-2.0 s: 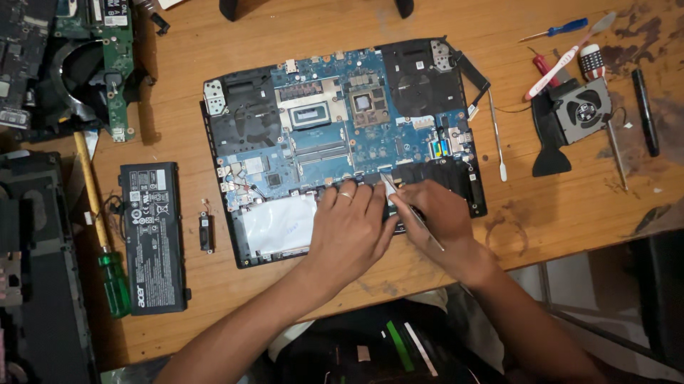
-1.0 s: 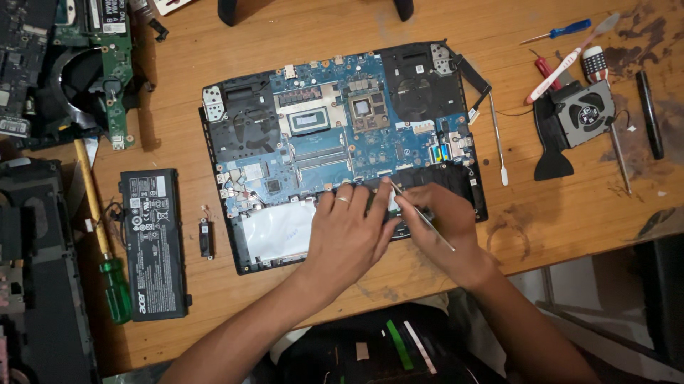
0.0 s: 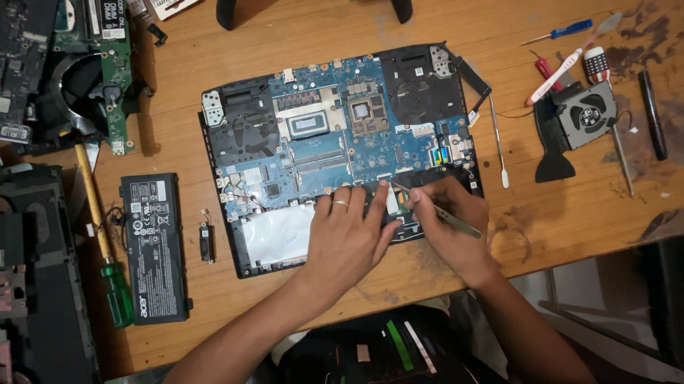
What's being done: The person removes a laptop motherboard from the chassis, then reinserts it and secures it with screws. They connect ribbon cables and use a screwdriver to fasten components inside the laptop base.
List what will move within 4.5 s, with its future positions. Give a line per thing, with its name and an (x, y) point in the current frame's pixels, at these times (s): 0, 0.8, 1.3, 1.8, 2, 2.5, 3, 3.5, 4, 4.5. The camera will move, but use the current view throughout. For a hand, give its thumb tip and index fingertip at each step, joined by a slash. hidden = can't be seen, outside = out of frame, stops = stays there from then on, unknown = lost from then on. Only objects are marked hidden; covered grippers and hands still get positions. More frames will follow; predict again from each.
metal tweezers: (436, 210) (435, 211) (437, 212) (439, 203) (444, 191) (451, 184) (455, 200) (443, 186) (438, 188) (437, 187)
right hand: (416, 193)/(418, 194) (415, 196)/(417, 197) (418, 193)/(420, 198) (419, 186)/(421, 195) (419, 180)/(419, 184) (429, 181)/(428, 178) (461, 219)/(451, 193) (422, 185)/(424, 177) (413, 187)/(418, 181) (414, 188)/(415, 182)

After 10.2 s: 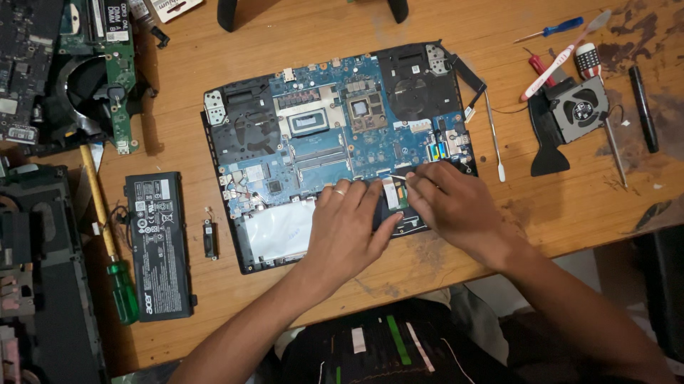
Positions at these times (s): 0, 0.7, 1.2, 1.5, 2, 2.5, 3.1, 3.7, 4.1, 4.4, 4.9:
right hand: (409, 190)/(411, 178) (407, 191)/(408, 179) (413, 188)/(414, 176) (410, 194)/(412, 181) (408, 194)/(411, 182) (407, 193)/(409, 184) (409, 193)/(410, 184) (408, 191)/(412, 185) (420, 190)/(426, 179) (400, 189)/(409, 165) (396, 185)/(394, 172)

